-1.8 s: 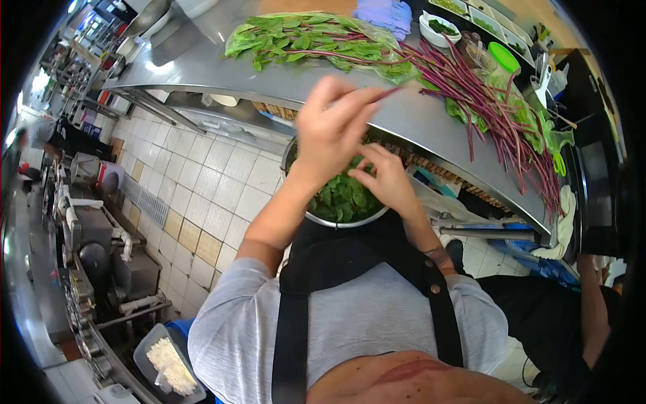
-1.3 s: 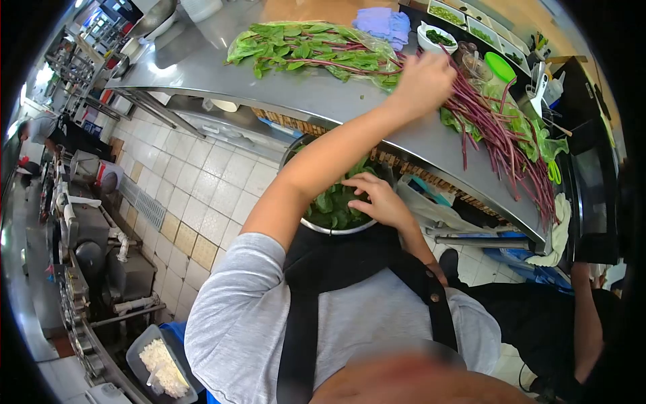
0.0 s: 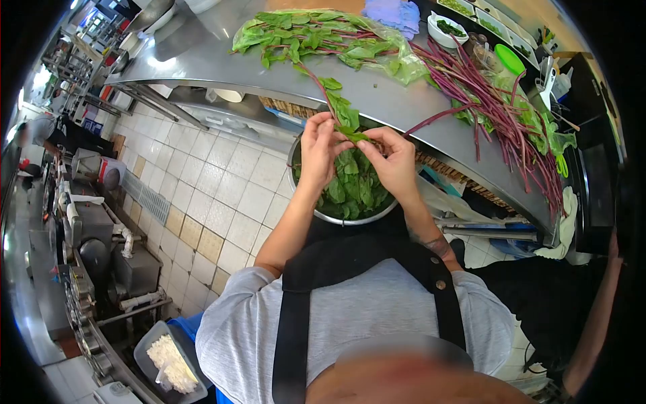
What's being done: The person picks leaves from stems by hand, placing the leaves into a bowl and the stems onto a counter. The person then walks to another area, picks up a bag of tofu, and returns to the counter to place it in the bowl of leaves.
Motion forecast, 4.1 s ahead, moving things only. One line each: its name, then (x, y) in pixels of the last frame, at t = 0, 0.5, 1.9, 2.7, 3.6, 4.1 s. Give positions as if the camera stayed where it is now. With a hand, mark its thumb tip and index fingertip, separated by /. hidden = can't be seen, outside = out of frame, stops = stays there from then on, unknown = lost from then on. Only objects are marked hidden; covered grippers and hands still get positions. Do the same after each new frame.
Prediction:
leafy purple stem: (328, 99) (292, 97) (340, 109) (324, 97) (328, 139) (344, 124)
handful of green leaves: hidden hidden hidden (350, 112) (335, 161) (367, 124)
left hand: (332, 122)/(331, 113) (299, 95)/(291, 85) (348, 122)/(345, 110) (349, 133)/(346, 123) (323, 118)/(331, 115) (342, 126)/(346, 120)
right hand: (360, 144)/(363, 137) (370, 177)/(369, 174) (375, 135)/(384, 110) (345, 123)/(351, 106) (334, 164)/(336, 157) (348, 127)/(357, 108)

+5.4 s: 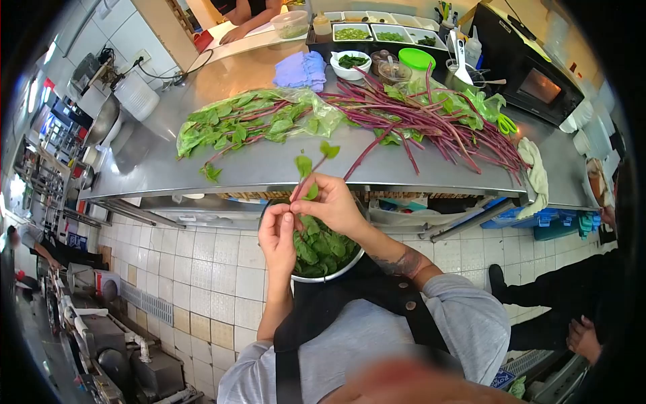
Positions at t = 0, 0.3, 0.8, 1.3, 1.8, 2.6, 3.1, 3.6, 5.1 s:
leafy purple stem: (300, 192) (279, 205) (266, 201) (274, 223) (316, 222) (256, 214) (378, 108) hidden hidden
long leafy reddish stem: hidden hidden hidden hidden hidden hidden hidden (241, 117) (234, 97)
handful of green leaves: (313, 192) (306, 218) hidden hidden hidden hidden hidden hidden hidden
left hand: (288, 213)/(290, 208) (275, 212)/(278, 210) (261, 209)/(260, 211) (281, 223)/(280, 220) (313, 235)/(315, 233) (265, 222)/(288, 214) (309, 225)/(314, 209) (323, 250)/(325, 235) (255, 111)/(223, 97)
right hand: (294, 207)/(293, 196) (290, 220)/(289, 211) (294, 232)/(291, 225) (301, 216)/(298, 209) (338, 176)/(330, 174) (325, 251)/(313, 234) (398, 112)/(394, 107) (262, 112)/(261, 109) (258, 76)/(263, 75)

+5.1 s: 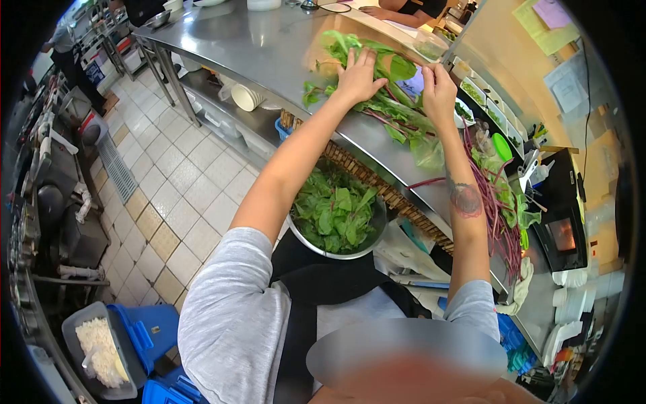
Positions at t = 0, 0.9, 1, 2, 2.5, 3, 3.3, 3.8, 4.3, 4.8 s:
long leafy reddish stem: (394, 63) (514, 81) (499, 84) (369, 129) (362, 116) (404, 125) (441, 103) (383, 113) (410, 148) (400, 141)
bunch of large green leaves: hidden hidden hidden hidden hidden (389, 167) (438, 146) (408, 168) (423, 162) (414, 158)
left hand: (385, 83)/(371, 52) (395, 67)/(383, 53) (409, 73)/(403, 63) (365, 140)/(372, 147) (358, 107)/(371, 111) (376, 147)/(380, 145) (434, 109)/(440, 113) (376, 125)/(381, 139) (399, 155)/(393, 182) (393, 154)/(398, 167)
right hand: (427, 68)/(426, 70) (521, 79)/(508, 74) (504, 83)/(490, 80) (369, 186)/(371, 188) (399, 166)/(398, 170) (393, 133)/(392, 124) (439, 132)/(449, 131) (405, 175)/(416, 164) (415, 139)/(412, 129) (408, 153)/(417, 143)

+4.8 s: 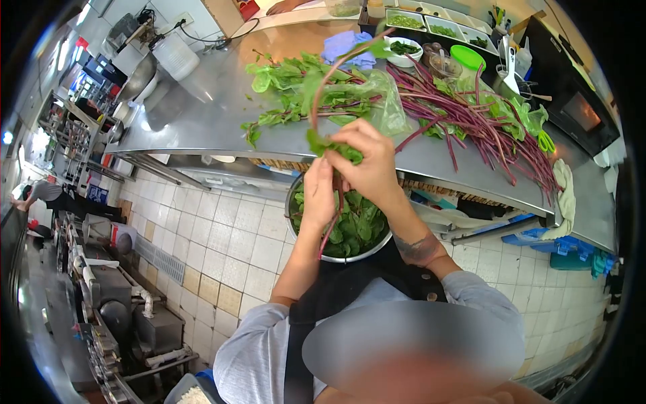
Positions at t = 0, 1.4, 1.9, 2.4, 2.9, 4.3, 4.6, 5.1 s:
long leafy reddish stem: (321, 141) (313, 154) (300, 154) (331, 167) (326, 167) (366, 187) (227, 165) (273, 83)
bunch of large green leaves: (341, 150) (349, 167) (366, 176) (367, 146) (362, 163) (415, 167) (464, 182) (491, 185)
left hand: (323, 157)/(342, 163) (313, 157)/(323, 164) (297, 160)/(308, 174) (318, 181)/(325, 179) (322, 173)/(318, 173) (354, 200)/(359, 192) (247, 179)/(239, 165) (284, 97)/(276, 74)
right hand: (332, 149)/(334, 134) (328, 169)/(337, 157) (343, 181)/(346, 164) (338, 153)/(331, 145) (332, 173)/(334, 163) (395, 133)/(392, 128) (471, 160)/(458, 157) (456, 157)/(453, 141)

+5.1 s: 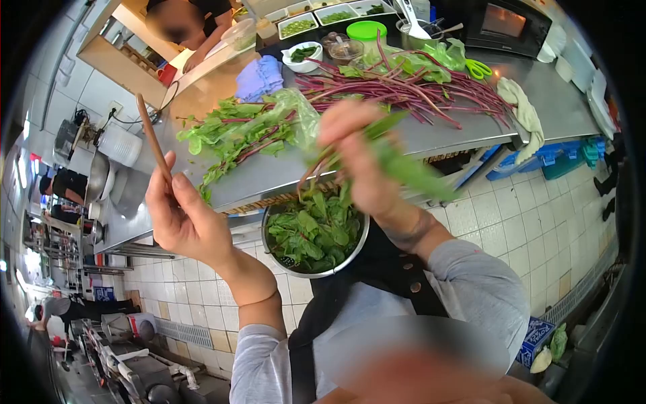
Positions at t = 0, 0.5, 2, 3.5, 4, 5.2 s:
long leafy reddish stem: (165, 170) (193, 180) hidden hidden hidden hidden
thick leafy purple stem: hidden hidden (242, 140) (237, 187) (240, 185) (251, 195)
bunch of large green leaves: (384, 157) (349, 122) hidden hidden hidden hidden
small bunch of green leaves: hidden hidden hidden (269, 190) (291, 186) hidden
left hand: (176, 176)/(165, 160) (198, 178)/(195, 169) (242, 146)/(246, 133) (246, 200)/(251, 198) (247, 189)/(254, 189) (256, 213)/(253, 203)
right hand: (328, 152)/(323, 138) (289, 182)/(276, 183) (302, 246)/(282, 229) (274, 202)/(272, 199) (283, 197)/(282, 193) (261, 172)/(245, 188)

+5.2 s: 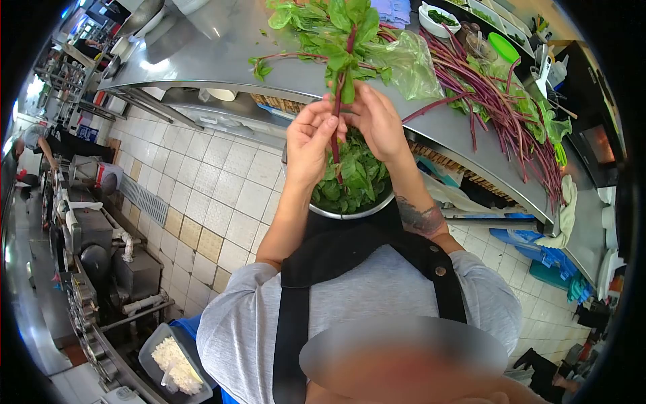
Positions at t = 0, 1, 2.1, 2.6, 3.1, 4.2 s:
thick leafy purple stem: (338, 96) (319, 94) (347, 115) (289, 122) (330, 128) (283, 136)
small bunch of green leaves: hidden (369, 100) (362, 153) (346, 197) hidden hidden
left hand: (334, 117)/(333, 105) (318, 114)/(332, 116) (329, 123)/(344, 122) (284, 102)/(298, 100) (326, 135)/(325, 130) (295, 137)/(298, 137)
right hand: (367, 83)/(335, 86) (358, 116)/(351, 108) (345, 143)/(344, 132) (332, 191)/(327, 180) (348, 148)/(339, 130) (331, 81)/(327, 62)

